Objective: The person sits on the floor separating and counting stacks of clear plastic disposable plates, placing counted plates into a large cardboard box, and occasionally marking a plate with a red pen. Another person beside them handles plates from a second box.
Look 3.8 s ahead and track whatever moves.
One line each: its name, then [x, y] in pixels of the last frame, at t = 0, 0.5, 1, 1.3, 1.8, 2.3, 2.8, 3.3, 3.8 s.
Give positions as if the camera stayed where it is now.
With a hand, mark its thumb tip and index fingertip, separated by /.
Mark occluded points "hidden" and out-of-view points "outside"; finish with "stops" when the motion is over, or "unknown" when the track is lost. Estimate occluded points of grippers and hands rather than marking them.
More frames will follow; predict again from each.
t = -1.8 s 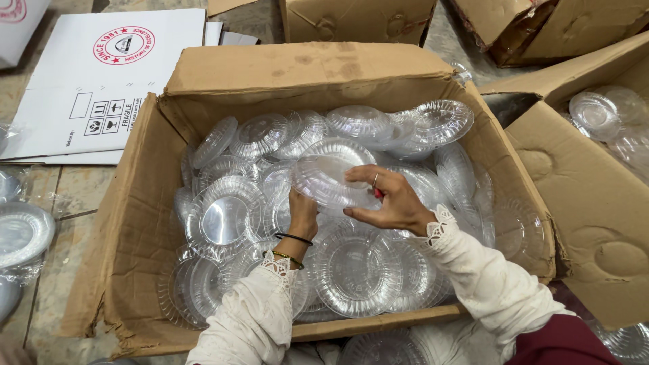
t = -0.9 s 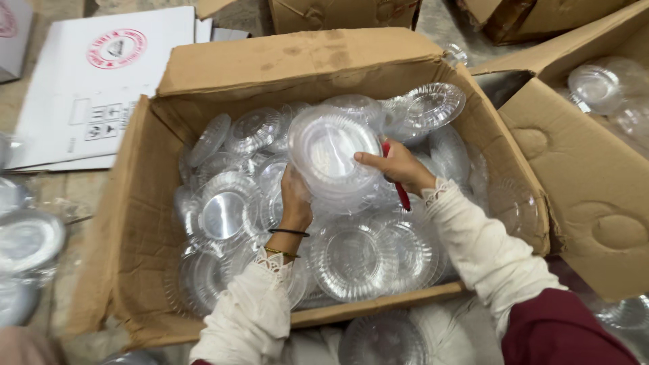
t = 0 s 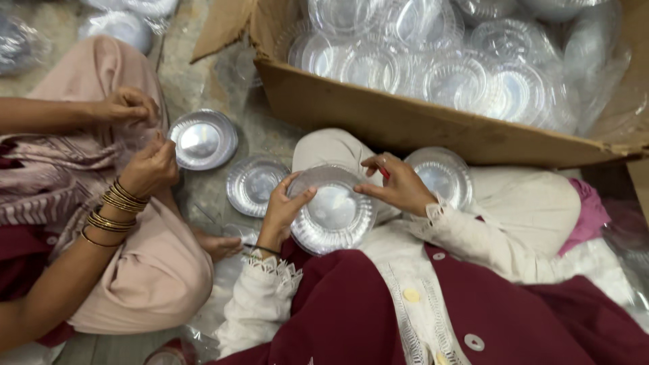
red pen-like tool: [384, 172] [401, 190] [412, 195] [418, 206] [418, 204] [430, 203] [437, 201] [451, 198] [425, 204]
stack of clear plastic plates: [331, 208] [344, 211] [353, 209] [355, 207] [360, 202] [387, 188] [396, 179] [415, 164] [367, 197]
clear plastic plate: hidden hidden hidden hidden hidden hidden hidden [317, 169] [281, 142]
left hand: [313, 189]/[306, 171] [310, 204]/[311, 173] [314, 195]/[307, 172] [316, 194]/[301, 166] [314, 187]/[309, 188] [305, 182]/[304, 183] [320, 200]/[304, 185] [279, 173]/[275, 170] [247, 166]/[246, 173]
right hand: [358, 191]/[364, 167] [377, 204]/[385, 193] [385, 206]/[388, 196] [390, 208]/[389, 193] [389, 201]/[391, 190] [407, 194]/[406, 190] [418, 183]/[416, 183] [439, 175]/[436, 178] [396, 195]/[397, 186]

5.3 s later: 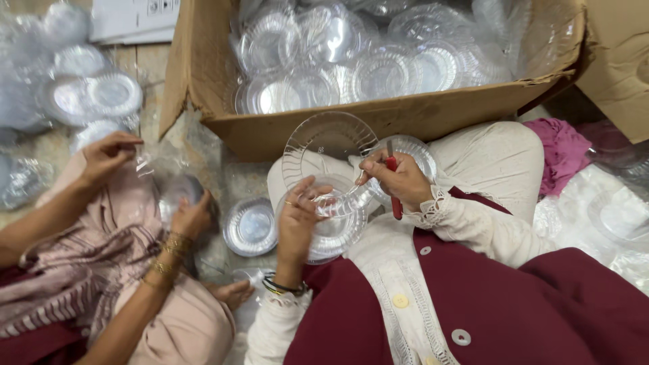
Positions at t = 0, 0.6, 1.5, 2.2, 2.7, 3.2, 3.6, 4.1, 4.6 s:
red pen-like tool: [392, 180] [423, 186] [375, 172] [394, 180] [418, 171] [469, 135] [403, 166] [396, 164] [461, 138]
clear plastic plate: [331, 162] [354, 187] hidden hidden hidden hidden hidden hidden hidden
clear plastic plate: hidden hidden [328, 214] [327, 191] [345, 146] [405, 161] [399, 175] hidden hidden
clear plastic plate: hidden hidden hidden hidden hidden hidden [321, 215] [334, 165] [400, 151]
clear plastic plate: hidden hidden hidden hidden hidden hidden hidden [337, 215] [307, 208]
left hand: [309, 195]/[313, 181] [309, 191]/[333, 194] [292, 196]/[289, 200] [277, 181]/[285, 183] [318, 202]/[311, 170] [303, 194]/[280, 181] [275, 185]/[276, 190] [309, 203]/[303, 190] [254, 192]/[261, 198]
right hand: [367, 167]/[364, 174] [396, 176]/[393, 179] [357, 186]/[361, 163] [368, 170]/[361, 177] [398, 150]/[388, 155] [442, 137]/[443, 130] [382, 169]/[382, 162] [374, 157]/[375, 161] [441, 130]/[449, 128]

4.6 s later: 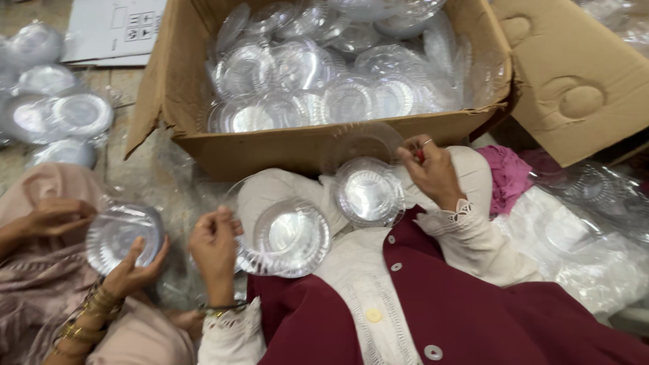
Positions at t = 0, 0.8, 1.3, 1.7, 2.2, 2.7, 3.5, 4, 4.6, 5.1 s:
red pen-like tool: [419, 157] [417, 166] [418, 170] [371, 192] [402, 192] [388, 189] [383, 200] [378, 195] [376, 195] [371, 197]
clear plastic plate: [365, 168] [371, 191] hidden hidden hidden hidden hidden hidden hidden hidden
clear plastic plate: [276, 223] [347, 149] [372, 193] stops
clear plastic plate: hidden hidden [277, 215] [304, 194] [293, 214] [307, 222] [326, 229] [315, 211] [309, 204] [302, 189]
left hand: [222, 207]/[230, 214] [259, 222]/[253, 224] [230, 207]/[233, 214] [284, 207]/[277, 189] [273, 218]/[271, 201] [284, 225]/[287, 206] [300, 224]/[307, 208] [289, 211]/[291, 193] [286, 211]/[285, 190] [284, 203]/[279, 186]
right hand: [401, 150]/[408, 148] [395, 153]/[391, 157] [397, 167]/[403, 156] [348, 183]/[346, 189] [396, 187]/[380, 186] [387, 181]/[371, 185] [394, 248]/[383, 204] [381, 235]/[382, 200] [374, 236]/[371, 194] [358, 222]/[372, 196]

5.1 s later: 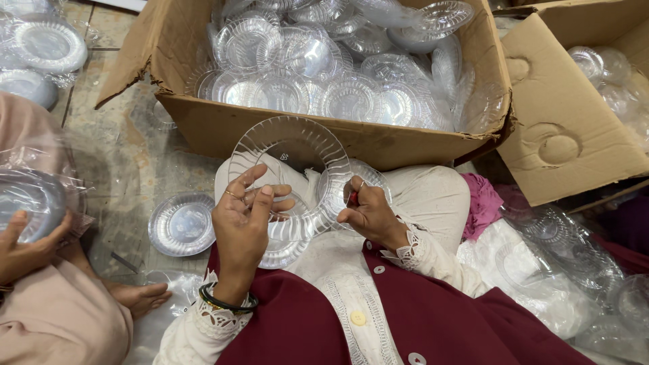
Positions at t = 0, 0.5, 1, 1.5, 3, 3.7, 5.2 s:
red pen-like tool: [354, 200] [351, 194] [410, 179] [350, 186] [358, 203] [365, 185] [344, 80]
clear plastic plate: [289, 177] [288, 162] [364, 184] [352, 191] hidden hidden hidden
clear plastic plate: hidden hidden hidden [267, 194] [299, 183] [349, 196] hidden
left hand: [267, 188]/[264, 170] [270, 183]/[264, 166] [257, 196]/[233, 179] [230, 181]/[231, 192] [242, 179]/[253, 185] [215, 184]/[216, 190] [209, 175]/[210, 181]
right hand: [337, 222]/[355, 199] [331, 207]/[353, 200] [391, 182]/[403, 171] [330, 189]/[333, 177] [336, 188]/[332, 192] [350, 184]/[348, 177] [330, 85]/[332, 84]

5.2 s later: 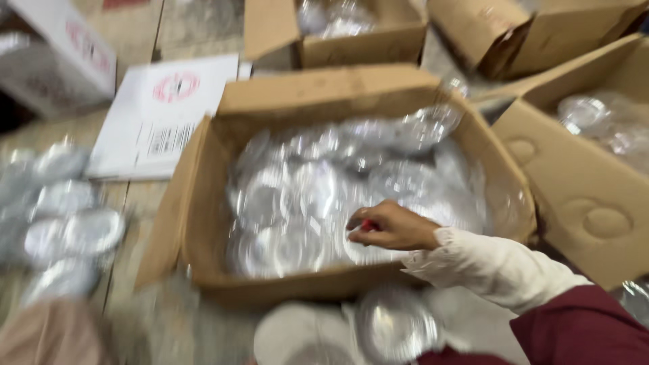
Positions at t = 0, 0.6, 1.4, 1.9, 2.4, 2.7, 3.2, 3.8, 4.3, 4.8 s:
red pen-like tool: [365, 225] [398, 331] [438, 310] [386, 351] [423, 324] [463, 319] [407, 333] [457, 326] [383, 338] [436, 326]
clear plastic plate: hidden [327, 334] [407, 332] [406, 332] hidden hidden hidden hidden hidden hidden
clear plastic plate: hidden hidden outside outside [367, 332] [394, 317] [405, 332] hidden hidden hidden
clear plastic plate: hidden hidden hidden hidden hidden hidden outside [382, 318] [407, 334] hidden
clear plastic plate: hidden hidden hidden hidden hidden hidden hidden hidden outside [374, 318]
left hand: [246, 342]/[249, 346] outside/[279, 354] outside outside outside outside outside outside outside outside
right hand: [353, 235]/[353, 229] [370, 319]/[368, 321] [417, 317]/[422, 292] [361, 356]/[362, 355] [400, 323]/[400, 323] [438, 312]/[438, 311] [386, 340]/[385, 330] [431, 312]/[430, 312] [371, 354]/[371, 338] [414, 306]/[416, 309]

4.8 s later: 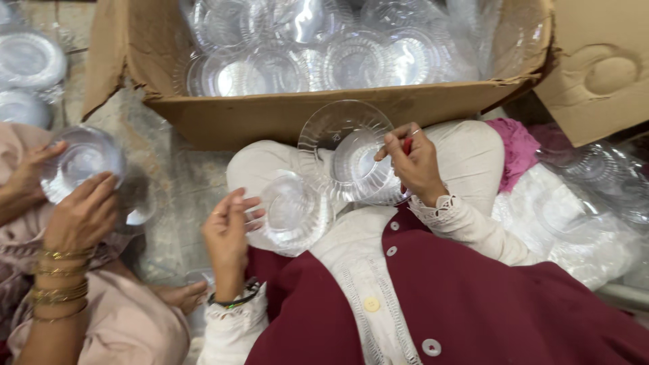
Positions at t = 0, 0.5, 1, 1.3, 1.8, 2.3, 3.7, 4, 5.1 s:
red pen-like tool: [406, 157] [372, 169] [401, 149] [324, 168] [431, 131] [375, 149] [370, 161] [414, 150] [414, 97]
clear plastic plate: [347, 150] [375, 163] hidden hidden hidden hidden hidden hidden hidden
clear plastic plate: hidden [306, 190] [376, 167] [380, 163] hidden hidden hidden hidden hidden
clear plastic plate: hidden hidden [286, 209] [287, 202] [378, 151] [373, 165] hidden hidden hidden
clear plastic plate: hidden hidden hidden hidden [279, 211] [279, 190] [301, 170] [350, 157] [376, 163]
left hand: [238, 200]/[243, 191] [254, 187]/[263, 178] [246, 204]/[244, 209] [242, 202]/[243, 206] [243, 206]/[247, 210] [240, 193]/[244, 204] [252, 170]/[260, 181] [227, 159]/[252, 163] outside
right hand: [388, 138]/[390, 143] [363, 165]/[360, 162] [379, 150]/[386, 135] [311, 176]/[318, 174] [406, 132]/[414, 123] [358, 154]/[372, 155] [348, 158]/[344, 159] [389, 150]/[386, 155] [398, 98]/[403, 85]

